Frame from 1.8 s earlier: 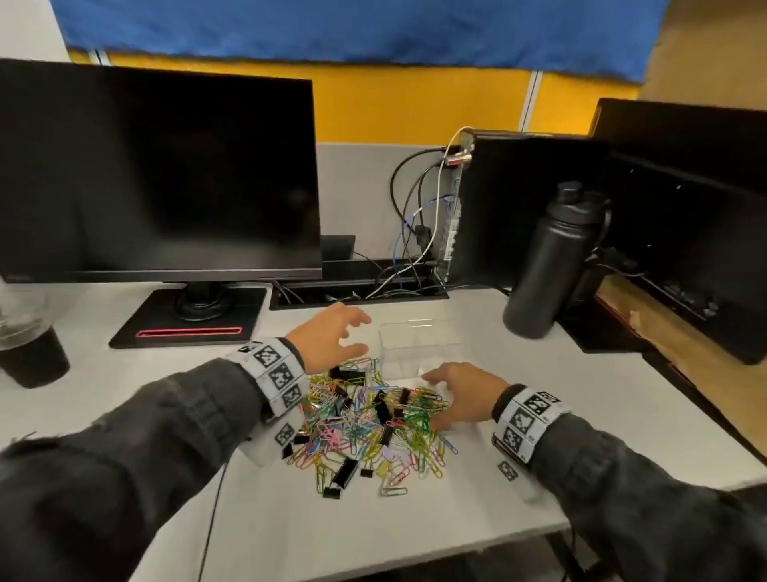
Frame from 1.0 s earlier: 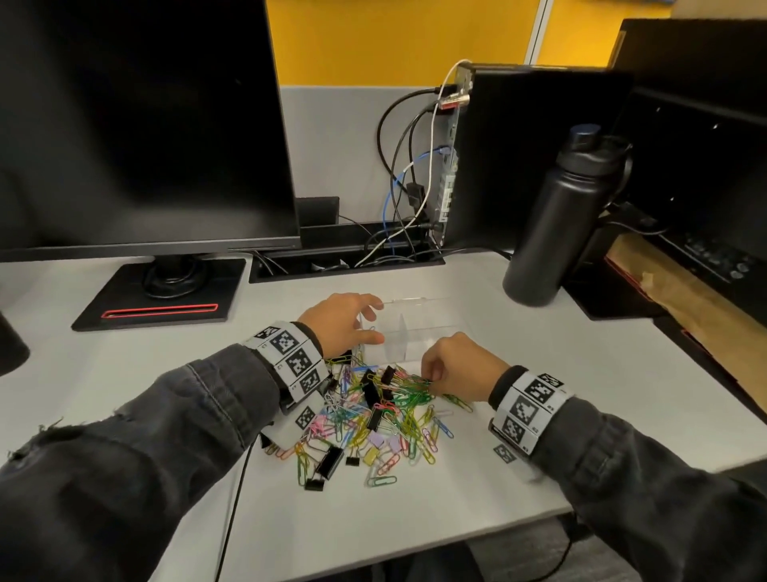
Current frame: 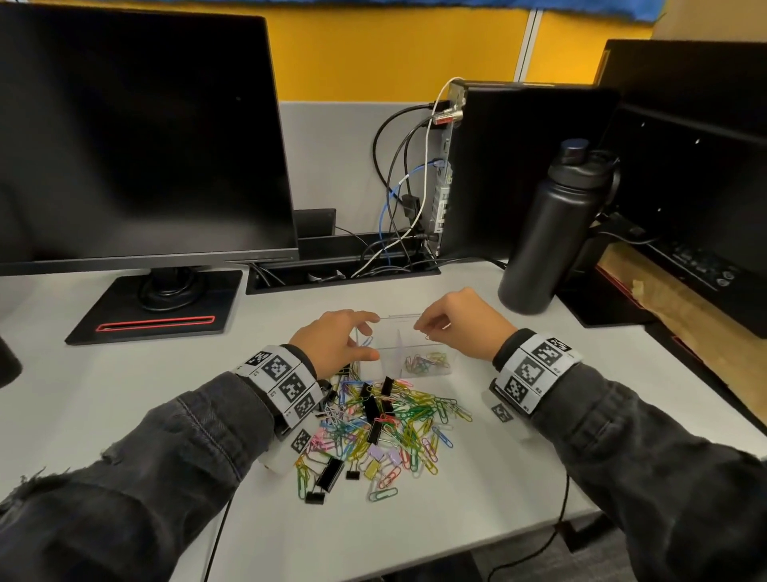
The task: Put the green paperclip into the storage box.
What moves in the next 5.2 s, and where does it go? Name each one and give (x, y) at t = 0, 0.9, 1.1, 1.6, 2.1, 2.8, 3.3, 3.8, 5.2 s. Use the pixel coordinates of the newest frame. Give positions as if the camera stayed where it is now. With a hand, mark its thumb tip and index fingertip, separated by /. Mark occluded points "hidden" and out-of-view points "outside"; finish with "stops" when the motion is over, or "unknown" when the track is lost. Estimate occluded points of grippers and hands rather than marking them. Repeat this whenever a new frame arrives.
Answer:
bunch of mostly green paperclips: hidden (419, 404) (411, 405) (425, 368) (423, 316) (419, 364) hidden hidden hidden
bunch of green and yellow paperclips: hidden hidden hidden hidden hidden (420, 413) (414, 411) (429, 367) hidden
black binder clip: hidden hidden hidden hidden hidden hidden (376, 415) (374, 414) (360, 400)
left hand: (380, 352)/(382, 317) (379, 407)/(385, 389) (382, 406)/(387, 389) (367, 402)/(369, 387) (364, 407)/(368, 393) (382, 420)/(386, 398) (384, 431)/(387, 405) (383, 430)/(387, 406) (365, 415)/(371, 398)
right hand: (431, 332)/(415, 328) (414, 436)/(414, 390) (419, 414)/(408, 400) (432, 370)/(426, 366) (428, 312)/(419, 310) (414, 443)/(422, 393) (416, 422)/(409, 408) (432, 378)/(429, 371) (422, 356)/(411, 316)

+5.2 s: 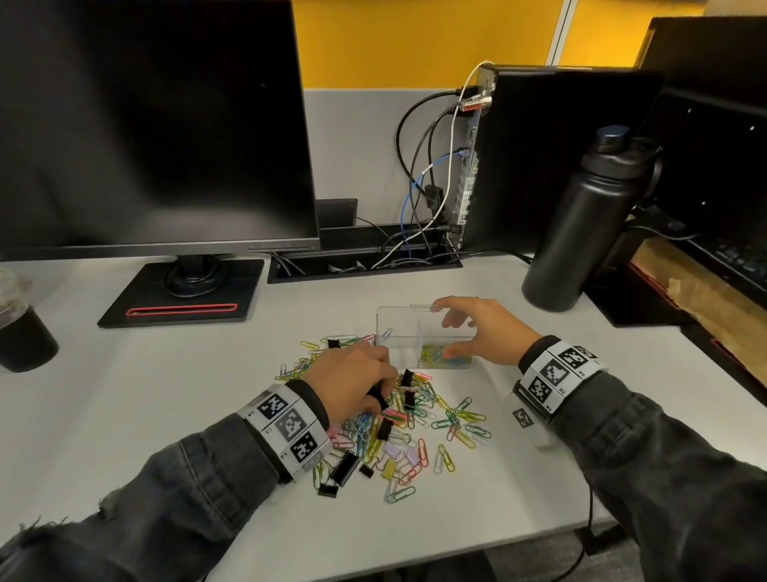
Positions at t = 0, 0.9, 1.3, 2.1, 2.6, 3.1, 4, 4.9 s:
black binder clip: (379, 392) (290, 362) (249, 386) (242, 396) (238, 402) hidden hidden hidden
black binder clip: (409, 398) (410, 398) (410, 398) (423, 390) (480, 391) hidden hidden (482, 389)
black binder clip: (407, 378) (407, 378) (407, 378) (407, 378) (407, 378) (419, 384) hidden (452, 379)
black binder clip: (385, 428) (385, 428) (385, 428) (385, 428) (385, 424) (350, 406) (282, 417) hidden
bunch of colored paperclips: hidden hidden hidden hidden hidden hidden (409, 407) (435, 304)
left hand: (383, 407)/(390, 391) (292, 359)/(298, 350) (247, 384)/(256, 379) (325, 386)/(328, 368) (390, 433)/(400, 411) (360, 415)/(362, 397) (299, 426)/(303, 400) (305, 414)/(310, 398)
right hand: (442, 351)/(432, 309) (411, 407)/(398, 400) (414, 404)/(395, 397) (431, 388)/(417, 383) (472, 377)/(459, 371) (421, 386)/(403, 381) (401, 436)/(415, 392) (435, 308)/(425, 298)

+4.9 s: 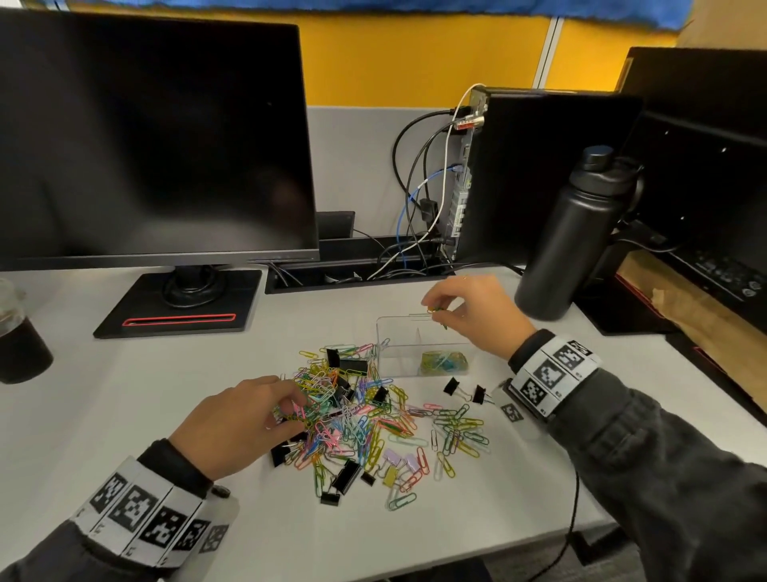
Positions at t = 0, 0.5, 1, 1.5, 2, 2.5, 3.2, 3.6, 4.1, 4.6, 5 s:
bunch of green and white paperclips: (455, 422) (455, 422) (430, 414) (442, 329) hidden hidden hidden hidden hidden hidden hidden
bunch of orange and yellow paperclips: hidden hidden hidden hidden (407, 424) (402, 412) (426, 348) hidden hidden hidden hidden
small black binder clip: (380, 395) (380, 395) (380, 395) (380, 395) (380, 395) (380, 395) (380, 395) (380, 395) (380, 395) (375, 395) (359, 363)
left hand: (308, 421)/(312, 404) (306, 420)/(310, 406) (309, 422)/(313, 408) (308, 421)/(313, 407) (312, 419)/(318, 406) (310, 420)/(316, 408) (310, 418)/(316, 405) (343, 412)/(348, 399) (376, 391)/(398, 383) (380, 407)/(386, 388) (360, 382)/(349, 363)
right hand: (434, 316)/(424, 306) (457, 453)/(444, 399) (434, 416)/(429, 413) (447, 323)/(433, 318) (415, 428)/(437, 399) (408, 415)/(406, 410) (443, 335)/(431, 325) (446, 358)/(434, 315) (438, 354)/(431, 322) stops

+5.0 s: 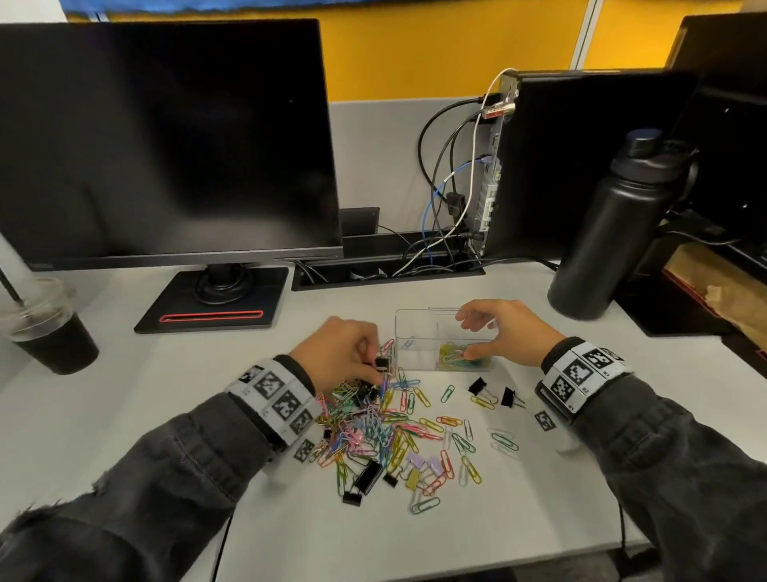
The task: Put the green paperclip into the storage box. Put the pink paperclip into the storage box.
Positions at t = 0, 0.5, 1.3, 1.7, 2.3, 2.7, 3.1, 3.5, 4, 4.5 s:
small black binder clip: (382, 362) (348, 363) (298, 365) (298, 365) (298, 365) hidden hidden hidden hidden hidden
bunch of pink and yellow paperclips: (410, 428) (410, 428) (417, 422) (417, 396) hidden hidden hidden hidden hidden hidden
left hand: (383, 382)/(371, 363) (306, 364)/(309, 351) (415, 428)/(417, 407) (424, 400)/(421, 392) (452, 338)/(461, 318) (409, 307)/(412, 306) (438, 350)/(424, 353) (440, 352)/(444, 306) (423, 343)/(422, 323) (425, 343)/(422, 323)
right hand: (463, 354)/(457, 322) (463, 354)/(457, 321) (460, 355)/(456, 322) (460, 355)/(456, 321) (451, 362)/(447, 326) (451, 361)/(446, 324) (453, 361)/(447, 325) (456, 367)/(448, 311) (444, 460)/(430, 404) (456, 442)/(443, 401)

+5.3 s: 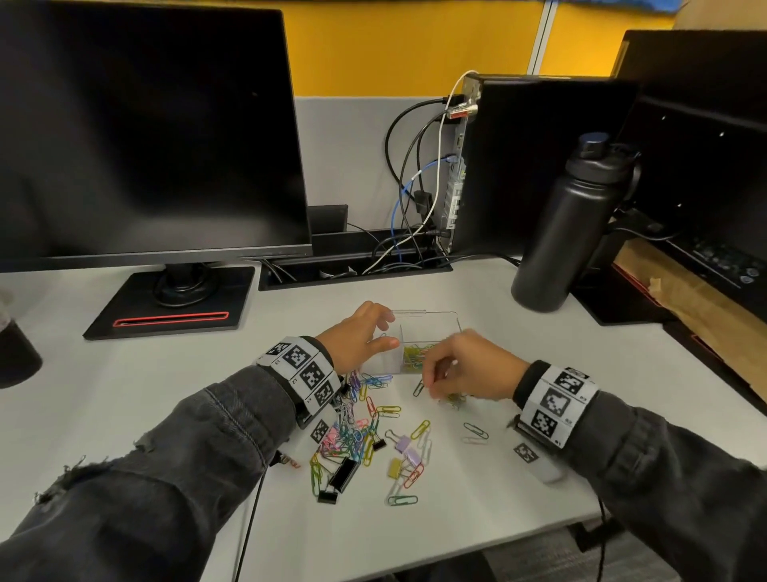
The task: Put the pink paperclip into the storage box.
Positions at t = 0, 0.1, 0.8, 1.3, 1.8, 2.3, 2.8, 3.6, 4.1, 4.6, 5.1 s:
bunch of red and yellow paperclips: (434, 386) (426, 353) hidden hidden hidden hidden hidden hidden hidden hidden hidden
yellow paperclip: (453, 394) (453, 394) (455, 396) (446, 409) (435, 355) hidden hidden hidden hidden hidden hidden
green paperclip: (418, 388) (418, 388) (418, 388) (418, 388) (418, 388) (418, 388) (435, 399) hidden hidden hidden hidden
black binder clip: hidden hidden hidden hidden hidden hidden hidden hidden (336, 382) (340, 385) (298, 370)
left hand: (396, 339)/(393, 320) (397, 340)/(393, 320) (396, 338)/(392, 320) (396, 340)/(392, 320) (396, 340)/(393, 321) (398, 340)/(393, 320) (397, 340)/(393, 318) (395, 339)/(392, 319) (327, 382)/(335, 370) (339, 399)/(335, 383) (313, 380)/(307, 368)
right hand: (431, 392)/(429, 388) (427, 354)/(426, 351) (459, 408)/(465, 401) (451, 408)/(449, 411) (442, 351)/(433, 354) (434, 380)/(409, 375) (440, 392)/(434, 399) (421, 355)/(414, 297) (425, 353)/(418, 321) (377, 369)/(373, 368) (343, 389)/(344, 374)

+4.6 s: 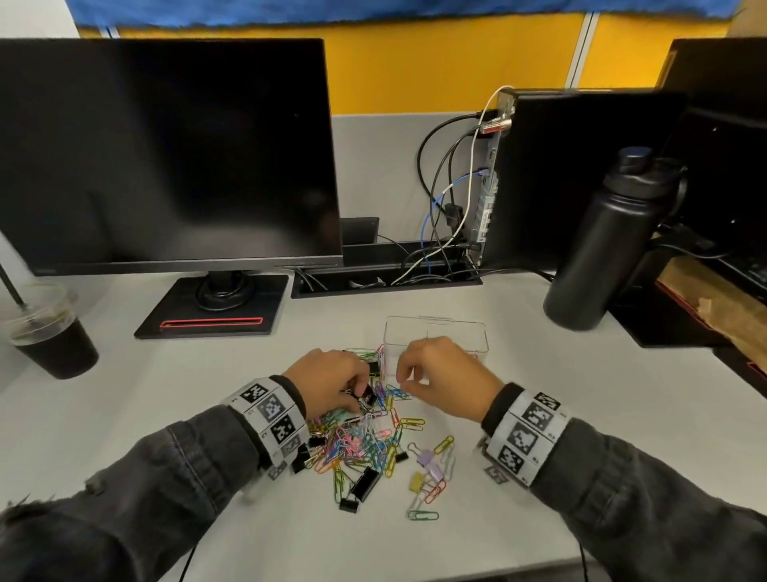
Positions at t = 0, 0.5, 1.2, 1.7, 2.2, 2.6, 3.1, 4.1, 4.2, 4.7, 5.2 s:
black binder clip: (366, 395) (326, 378) (258, 418) hidden hidden hidden hidden hidden hidden hidden hidden
black binder clip: hidden (364, 390) (425, 392) (470, 394) (470, 394) (470, 394) (470, 394) hidden hidden hidden hidden
black binder clip: hidden (299, 458) (299, 458) (297, 458) (297, 457) (280, 462) (259, 467) (244, 460) (244, 460) hidden hidden
black binder clip: hidden hidden (318, 440) (312, 435) (321, 424) (328, 416) (292, 425) (286, 452) (286, 452) (277, 449) (278, 448)
left hand: (364, 408)/(360, 393) (340, 389)/(334, 377) (267, 431)/(277, 418) (299, 465)/(295, 444) (309, 465)/(311, 440) (281, 470)/(278, 454) (259, 480)/(271, 460) (252, 430)/(260, 427) (260, 427)/(269, 421) (270, 445)/(279, 445) (284, 445)/(291, 431)
right hand: (402, 381)/(398, 380) (369, 399)/(369, 384) (462, 398)/(458, 402) (327, 431)/(311, 425) (320, 418)/(313, 420) (332, 409)/(327, 410) (301, 420)/(299, 417) (327, 406)/(311, 415) (333, 390)/(312, 403) (373, 391)/(346, 395) (345, 454)/(329, 409)

